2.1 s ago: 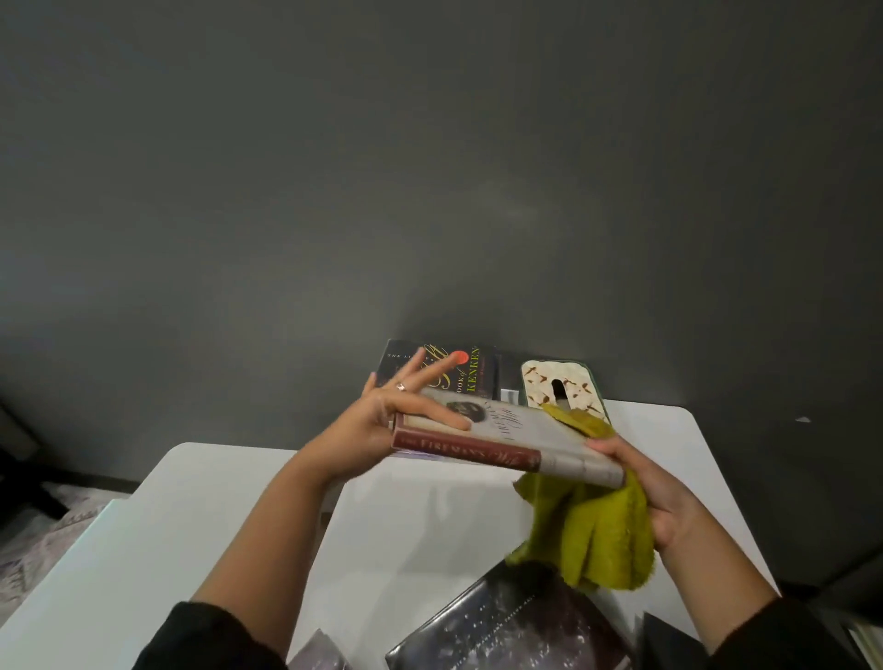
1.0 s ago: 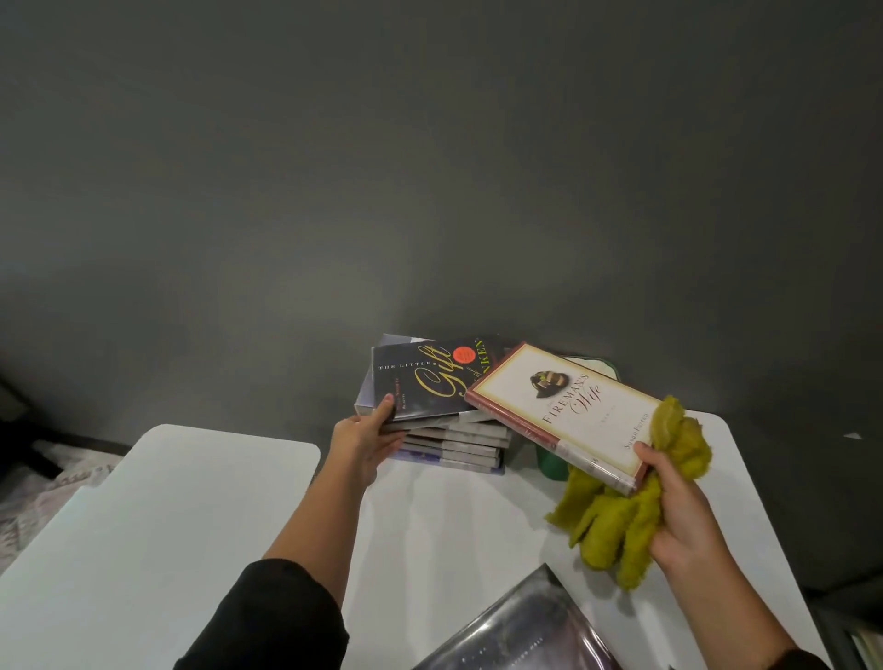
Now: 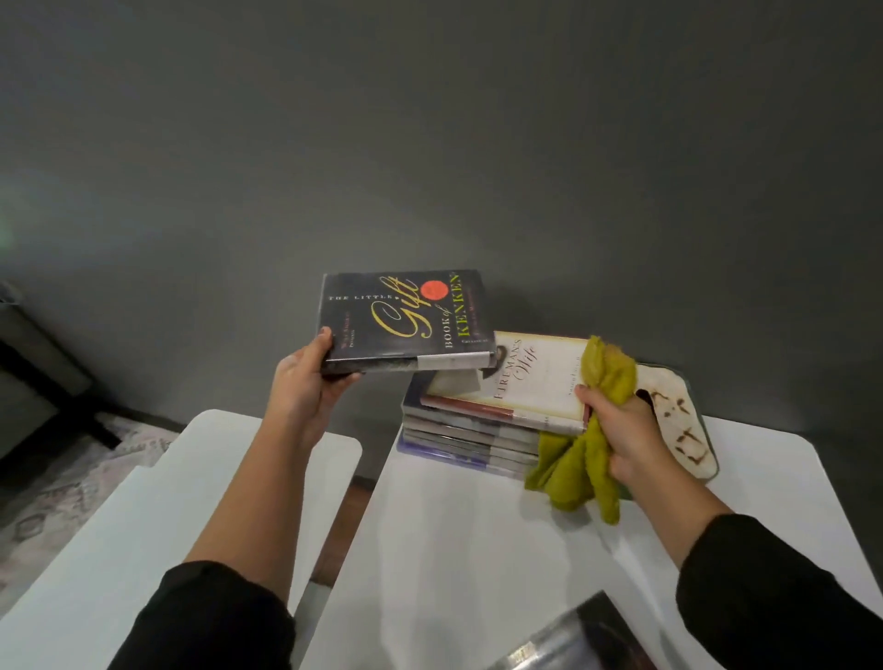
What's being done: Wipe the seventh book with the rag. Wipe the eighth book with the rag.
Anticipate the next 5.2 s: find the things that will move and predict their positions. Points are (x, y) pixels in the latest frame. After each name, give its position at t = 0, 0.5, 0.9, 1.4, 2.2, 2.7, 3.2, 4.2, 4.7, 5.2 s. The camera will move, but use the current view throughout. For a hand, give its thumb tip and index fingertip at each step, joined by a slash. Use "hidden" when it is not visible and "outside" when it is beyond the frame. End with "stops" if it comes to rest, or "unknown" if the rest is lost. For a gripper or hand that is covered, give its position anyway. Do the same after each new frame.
cream book with red spine: (513, 378) (502, 407) (495, 409) stops
dark Gift Book of KenKen: (407, 319) (476, 338) (495, 346) (489, 352) (499, 350) (505, 355) (503, 357) (525, 414) stops
yellow-green rag: (586, 445) (582, 451) (585, 467) (579, 456) (574, 457) (578, 461) (585, 470) outside outside outside
left hand: (329, 329)/(347, 338) (408, 335)/(423, 349) (428, 346)/(429, 360) (425, 358)/(428, 356) (431, 357)/(430, 347) (431, 359)/(434, 352) (439, 365)/(424, 351) (500, 608)/(485, 558) outside outside
right hand: (574, 383)/(575, 382) (561, 390)/(574, 391) (536, 441)/(575, 383) (548, 423)/(572, 379) (555, 420)/(577, 392) (563, 400)/(571, 394) (573, 400)/(591, 386) (668, 627)/(682, 560) outside outside

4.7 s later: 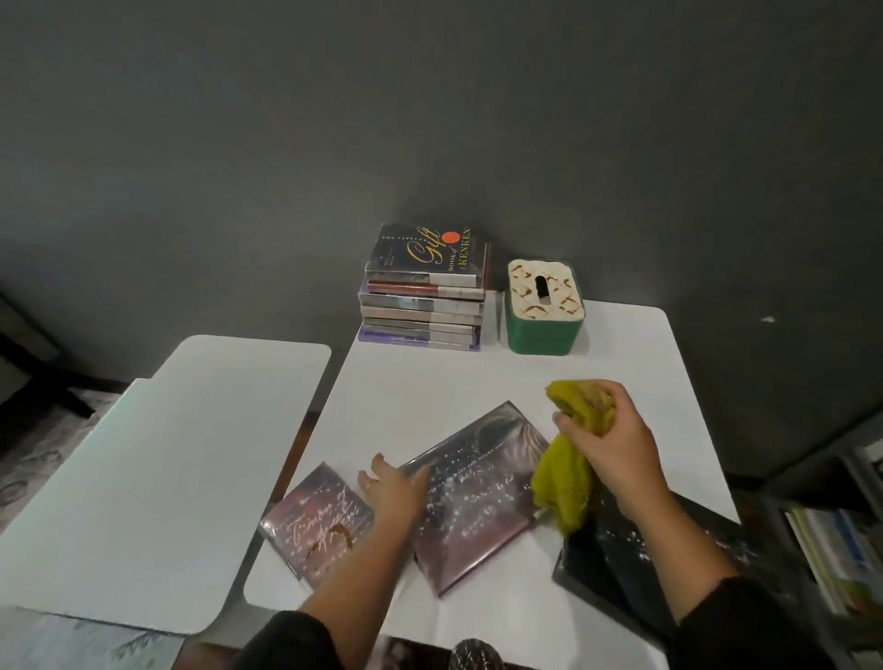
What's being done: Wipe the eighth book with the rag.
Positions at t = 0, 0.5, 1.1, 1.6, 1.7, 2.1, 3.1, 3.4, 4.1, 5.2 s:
yellow-green rag: (571, 453) (558, 503) (559, 498) (574, 481) (575, 478) (563, 486) (474, 410) (479, 408) (553, 342) (473, 373)
glossy maroon and black book: (476, 495) (476, 495) (469, 483) (478, 446) (475, 434) (458, 398) (439, 305) (430, 304) (428, 305) (433, 298)
left hand: (429, 465)/(381, 458) (434, 464)/(390, 480) (399, 462)/(411, 479) (388, 395)/(406, 420) (384, 376)/(402, 407) (378, 328)/(395, 348) (382, 307)/(439, 314) (399, 274)/(455, 279) (384, 275)/(446, 273) (390, 281)/(456, 280)
right hand: (554, 412)/(578, 386) (549, 475)/(552, 442) (554, 471)/(551, 441) (559, 425)/(572, 416) (559, 407)/(569, 414) (540, 405)/(527, 429) (500, 330)/(487, 323) (485, 328)/(472, 323) (553, 302)/(563, 273) (469, 338)/(469, 306)

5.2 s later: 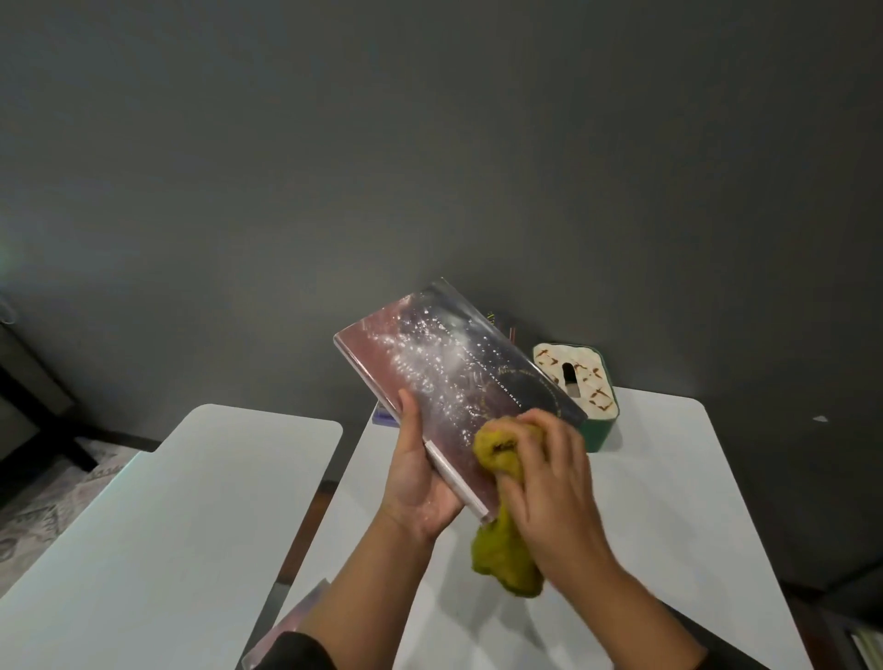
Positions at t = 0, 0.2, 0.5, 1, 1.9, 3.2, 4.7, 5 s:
yellow-green rag: (502, 508) (540, 455) (515, 520) (514, 521) (512, 469) (510, 518) (517, 520) (569, 479)
glossy maroon and black book: (455, 390) (456, 388) (456, 387) (463, 389) (464, 399) (492, 418) (493, 434) (498, 444)
left hand: (412, 390)/(484, 387) (415, 392)/(485, 389) (413, 385)/(486, 389) (415, 393)/(495, 394) (442, 404)/(504, 403) (469, 417)/(523, 422) (449, 419)/(509, 425) (453, 429)/(509, 427)
right hand: (499, 466)/(499, 425) (540, 435)/(539, 394) (509, 467)/(492, 410) (480, 466)/(480, 427) (476, 443)/(496, 406) (466, 466)/(471, 428) (467, 472)/(483, 428) (556, 408)/(577, 386)

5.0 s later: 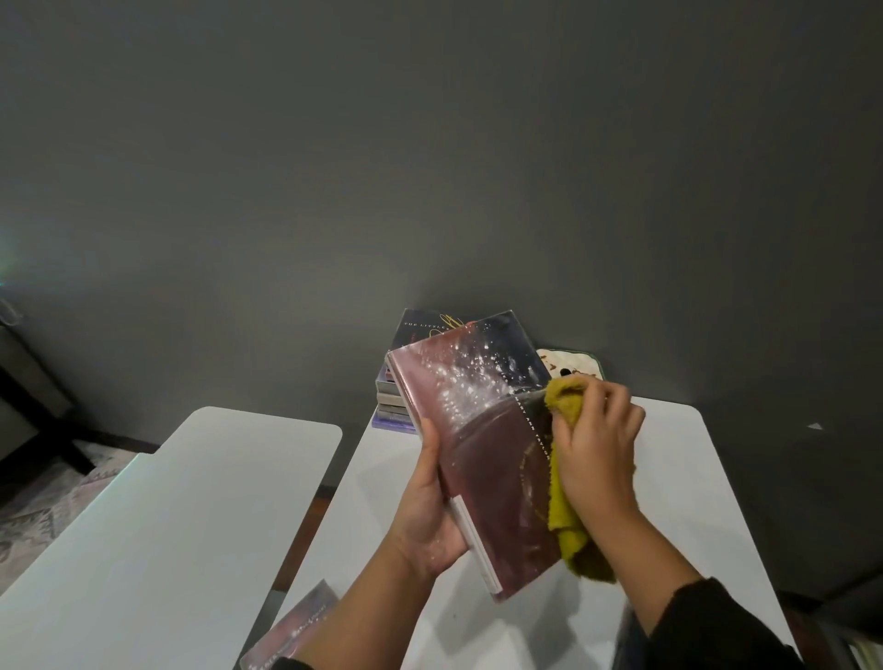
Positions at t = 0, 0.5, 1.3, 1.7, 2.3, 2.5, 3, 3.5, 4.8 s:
yellow-green rag: (566, 481) (562, 474) (526, 498) (513, 510) (557, 483) (535, 506) (547, 507) (554, 506) (570, 476)
glossy maroon and black book: (497, 445) (506, 451) (520, 455) (533, 467) (517, 469) (519, 472) (534, 482) (541, 490) (555, 520)
left hand: (452, 429)/(507, 429) (468, 428)/(519, 432) (467, 420)/(524, 425) (465, 424)/(527, 430) (494, 445)/(529, 442) (523, 471)/(528, 447) (518, 516)/(530, 470) (525, 517)/(541, 468) (531, 547)/(549, 494)
right hand: (553, 411)/(574, 389) (549, 401)/(570, 378) (500, 429)/(515, 397) (473, 441)/(480, 404) (542, 416)/(563, 389) (495, 443)/(506, 405) (513, 439)/(518, 404) (503, 454)/(495, 415) (472, 442)/(466, 396)

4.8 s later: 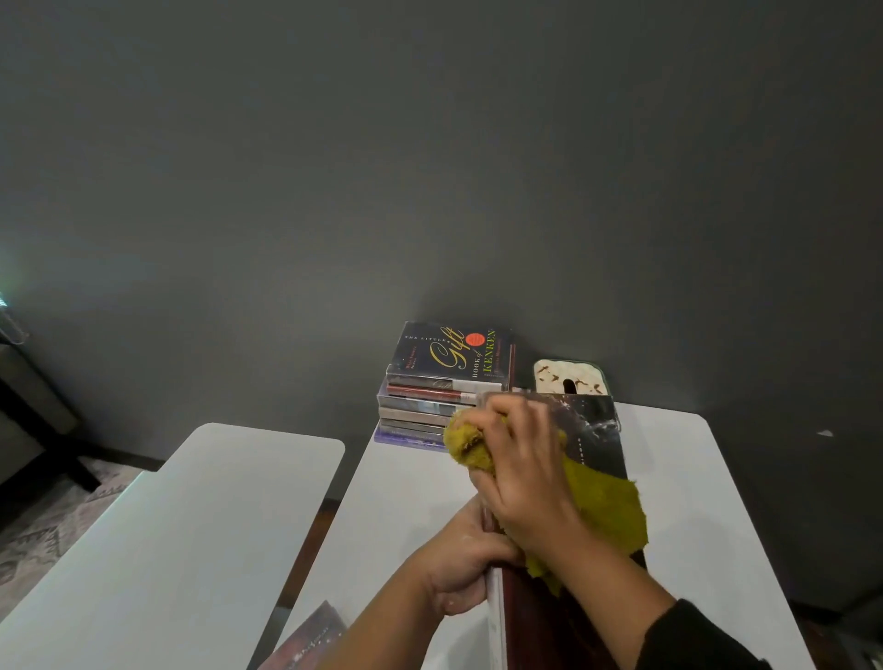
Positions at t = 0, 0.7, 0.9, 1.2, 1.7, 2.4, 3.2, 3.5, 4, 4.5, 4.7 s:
yellow-green rag: (573, 495) (599, 471) (578, 473) (548, 468) (550, 464) (595, 471) (540, 463) (536, 463) (539, 546) (502, 546) (556, 505)
glossy maroon and black book: (559, 539) (550, 522) (550, 522) (547, 520) (558, 545) (547, 522) (547, 556) (546, 555) (504, 471) (489, 456) (474, 459)
left hand: (535, 567)/(553, 511) (522, 555)/(536, 492) (525, 552)/(537, 491) (522, 542)/(536, 478) (531, 559)/(552, 495) (520, 550)/(532, 488) (521, 497)/(543, 488) (519, 510)/(542, 495) (450, 434)/(502, 444) (432, 426)/(492, 439) (417, 423)/(466, 422)
right hand: (472, 460)/(466, 413) (592, 387)/(606, 375) (575, 398)/(589, 382) (519, 405)/(528, 369) (503, 403)/(509, 363) (589, 394)/(608, 382) (478, 395)/(479, 358) (497, 392)/(509, 360) (459, 485)/(464, 439) (457, 507)/(460, 459) (548, 447)/(570, 422)

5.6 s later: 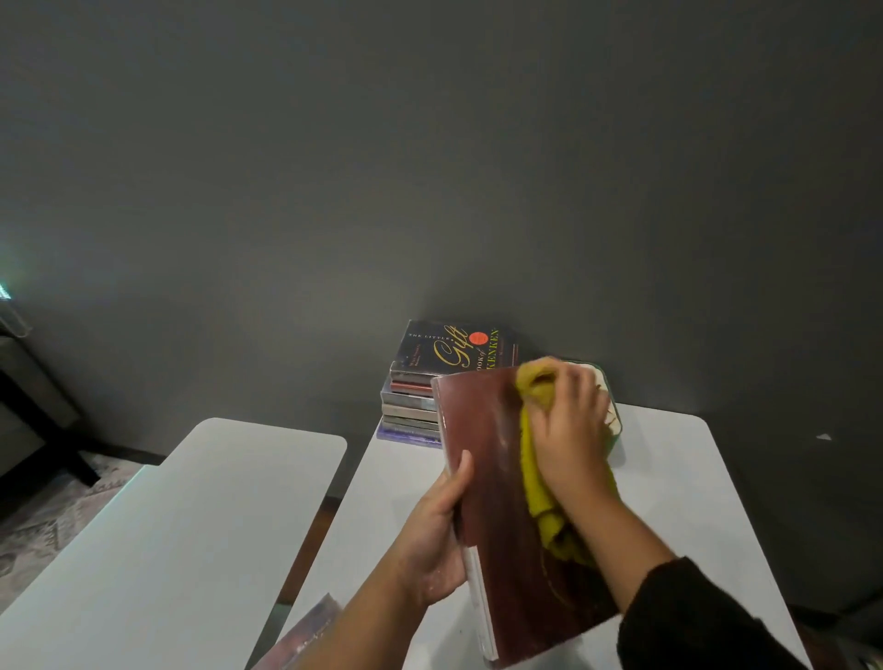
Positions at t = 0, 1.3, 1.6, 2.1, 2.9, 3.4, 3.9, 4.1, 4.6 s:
yellow-green rag: (546, 466) (520, 565) (555, 527) (529, 530) (665, 492) (558, 468) (563, 467) (593, 446) (586, 458)
glossy maroon and black book: (521, 508) (492, 455) (475, 454) (468, 464) (532, 461) (565, 481) (546, 481) (523, 475) (492, 449)
left hand: (479, 458)/(507, 455) (440, 424)/(492, 433) (420, 422)/(468, 426) (413, 424)/(460, 428) (454, 453)/(463, 437) (491, 487)/(498, 440) (469, 480)/(479, 430) (461, 442)/(474, 429) (420, 424)/(455, 422)
right hand: (534, 394)/(546, 367) (449, 537)/(456, 481) (546, 481)/(564, 449) (524, 558)/(500, 484) (640, 392)/(656, 376) (467, 445)/(430, 396) (514, 436)/(481, 390) (588, 401)/(584, 353) (586, 411)/(588, 366)

